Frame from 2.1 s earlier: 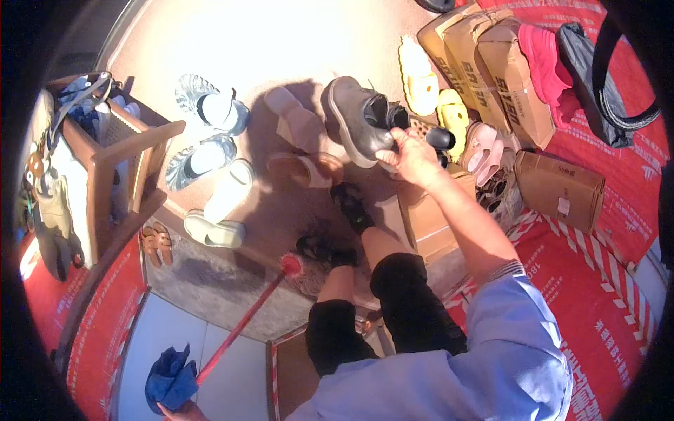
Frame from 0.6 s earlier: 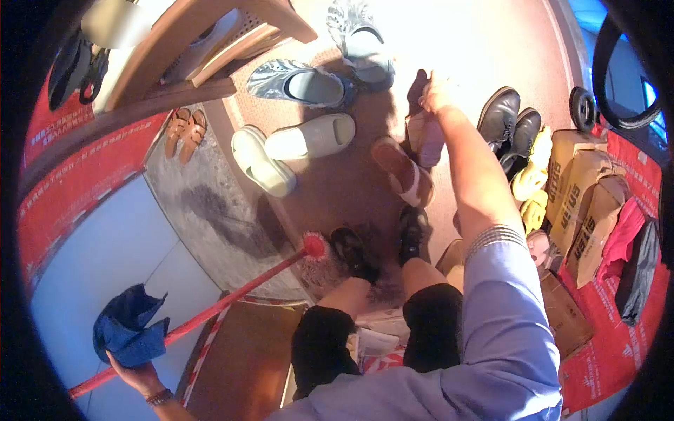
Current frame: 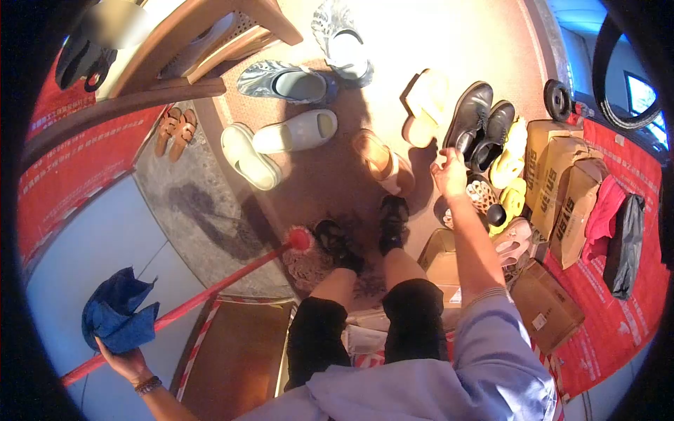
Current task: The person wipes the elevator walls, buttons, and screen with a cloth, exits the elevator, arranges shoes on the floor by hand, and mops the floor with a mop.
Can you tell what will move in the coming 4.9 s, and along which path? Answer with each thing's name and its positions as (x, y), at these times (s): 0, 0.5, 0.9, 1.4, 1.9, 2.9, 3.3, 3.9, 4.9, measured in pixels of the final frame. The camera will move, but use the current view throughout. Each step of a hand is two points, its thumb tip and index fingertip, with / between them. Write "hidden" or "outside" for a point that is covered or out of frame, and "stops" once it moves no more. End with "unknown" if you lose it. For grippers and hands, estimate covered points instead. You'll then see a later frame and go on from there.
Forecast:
red-handled string mop: (205, 295) (211, 291) (208, 291) (203, 291) (204, 293) (197, 291) (203, 300) (221, 314) hidden
blue cloth: (119, 312) (119, 312) (117, 309) (116, 305) (118, 307) (117, 306) (125, 297) (133, 317) outside
brown slipper with cream strap: (425, 107) (424, 110) (416, 117) (368, 217) (351, 191) (354, 196) (409, 244) (435, 306) hidden
brown slipper with cream strap: (382, 161) (382, 161) (382, 161) (382, 161) (382, 161) (381, 176) (440, 247) (453, 311) hidden
right hand: (435, 164)/(443, 152) (405, 110)/(428, 86) (402, 132)/(402, 114) (374, 215)/(380, 196) (362, 196)/(375, 189) (368, 200)/(366, 188) (424, 280)/(427, 273) (433, 337)/(444, 324) unknown

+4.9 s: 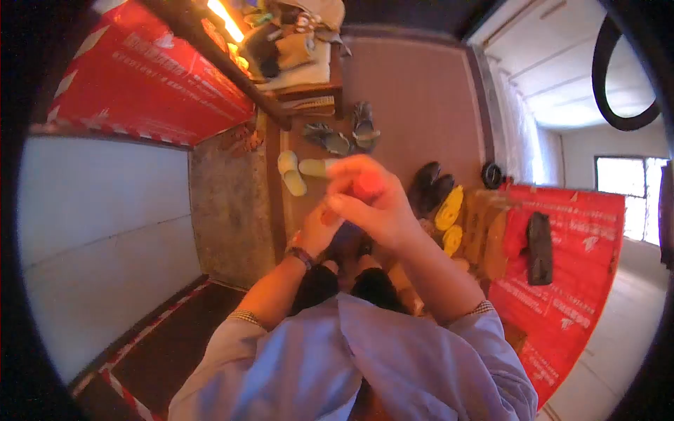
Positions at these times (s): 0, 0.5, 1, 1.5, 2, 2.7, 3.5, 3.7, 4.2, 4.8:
red-handled string mop: (360, 195) (282, 241) (330, 170) (331, 191) (316, 285) (370, 165) (427, 125) (443, 125) (459, 90) outside
blue cloth: (348, 238) (338, 198) (329, 163) (313, 193) (293, 231) (337, 176) (383, 122) (394, 122) (414, 98) outside
left hand: (341, 212)/(334, 198) (305, 234)/(299, 233) (341, 179)/(333, 185) (355, 141)/(350, 149) (315, 232)/(314, 238) (356, 159)/(362, 173) (395, 115)/(390, 123) (408, 116)/(404, 124) (426, 88)/(417, 101) outside/(454, 3)
right hand: (329, 217)/(326, 170) (255, 274)/(243, 263) (366, 124)/(344, 121) (337, 63)/(325, 64) (244, 154)/(234, 163) (382, 84)/(368, 104) (452, 48)/(449, 56) (482, 58)/(478, 63) (502, 32)/(503, 36) unknown

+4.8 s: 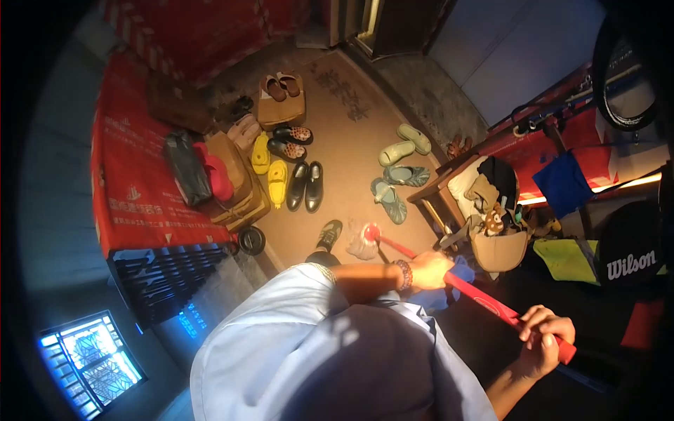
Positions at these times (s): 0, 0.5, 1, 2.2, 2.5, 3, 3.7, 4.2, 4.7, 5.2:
red-handled string mop: (448, 277) (395, 125) (373, 151) (428, 330) (395, 309) (462, 332) (441, 402) outside (441, 390) (436, 398)
blue cloth: (444, 286) (419, 140) (385, 160) (443, 328) (390, 293) (462, 300) (466, 372) outside (438, 374) (428, 378)
left hand: (445, 282)/(443, 274) (408, 144)/(406, 141) (379, 167)/(379, 159) (428, 333)/(422, 321) (383, 303)/(384, 296) (451, 317)/(455, 305) (415, 399)/(419, 394) outside (429, 378)/(431, 375) (424, 378)/(427, 377)
right hand: (548, 337)/(544, 330) (483, 175)/(488, 168) (410, 179)/(412, 167) outside (421, 370)/(428, 363) (463, 391)/(471, 386) outside unknown

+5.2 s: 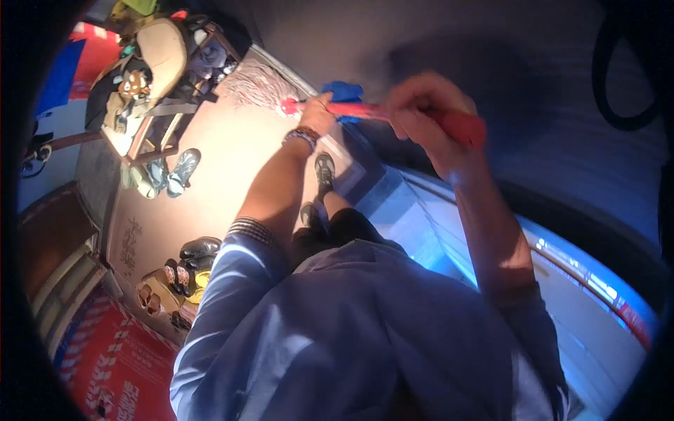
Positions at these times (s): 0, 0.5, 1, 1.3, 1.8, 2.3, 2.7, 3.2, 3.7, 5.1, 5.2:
red-handled string mop: (348, 109) (329, 148) (341, 183) (400, 219) (474, 281) (458, 304) (343, 253) (359, 294) (389, 348) (365, 324) (371, 341)
blue cloth: (342, 99) (328, 124) (340, 139) (390, 172) (461, 249) (470, 255) (322, 191) (330, 255) (371, 313) (343, 296) (352, 306)
left hand: (340, 109)/(340, 101) (330, 126)/(329, 118) (344, 144)/(340, 140) (392, 182)/(382, 177) (462, 259)/(456, 251) (465, 262)/(455, 257) (326, 200)/(319, 198) (337, 260)/(331, 260) (382, 316)/(372, 316) (361, 300)/(355, 300) (364, 309)/(358, 310)
right hand: (400, 122)/(393, 106) (341, 199)/(335, 190) (382, 247)/(382, 251) (447, 276)/(449, 280) (543, 335)/(542, 326) (555, 396)/(549, 390) (433, 332)/(435, 324) (431, 339)/(425, 330) (493, 386)/(479, 388) (393, 346)/(385, 344) (415, 375)/(405, 374)

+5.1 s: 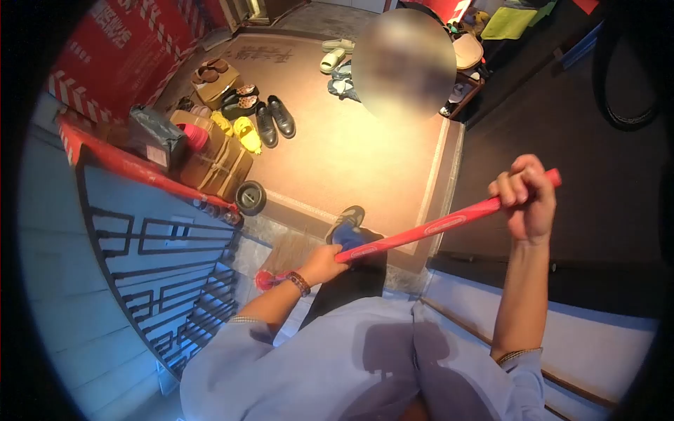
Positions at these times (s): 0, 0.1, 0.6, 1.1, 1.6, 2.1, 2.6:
red-handled string mop: (379, 245) (374, 254) (444, 170) (381, 107) (433, 141) (470, 241) (422, 280)
blue cloth: (349, 238) (353, 246) (422, 160) (366, 100) (425, 144) (418, 193) (406, 252)
left hand: (350, 264)/(342, 260) (352, 266)/(342, 261) (417, 170)/(404, 158) (354, 110)/(356, 105) (419, 153)/(421, 147) (452, 252)/(458, 247) (404, 271)/(398, 262)
right hand: (532, 167)/(518, 165) (570, 166)/(556, 165) unknown

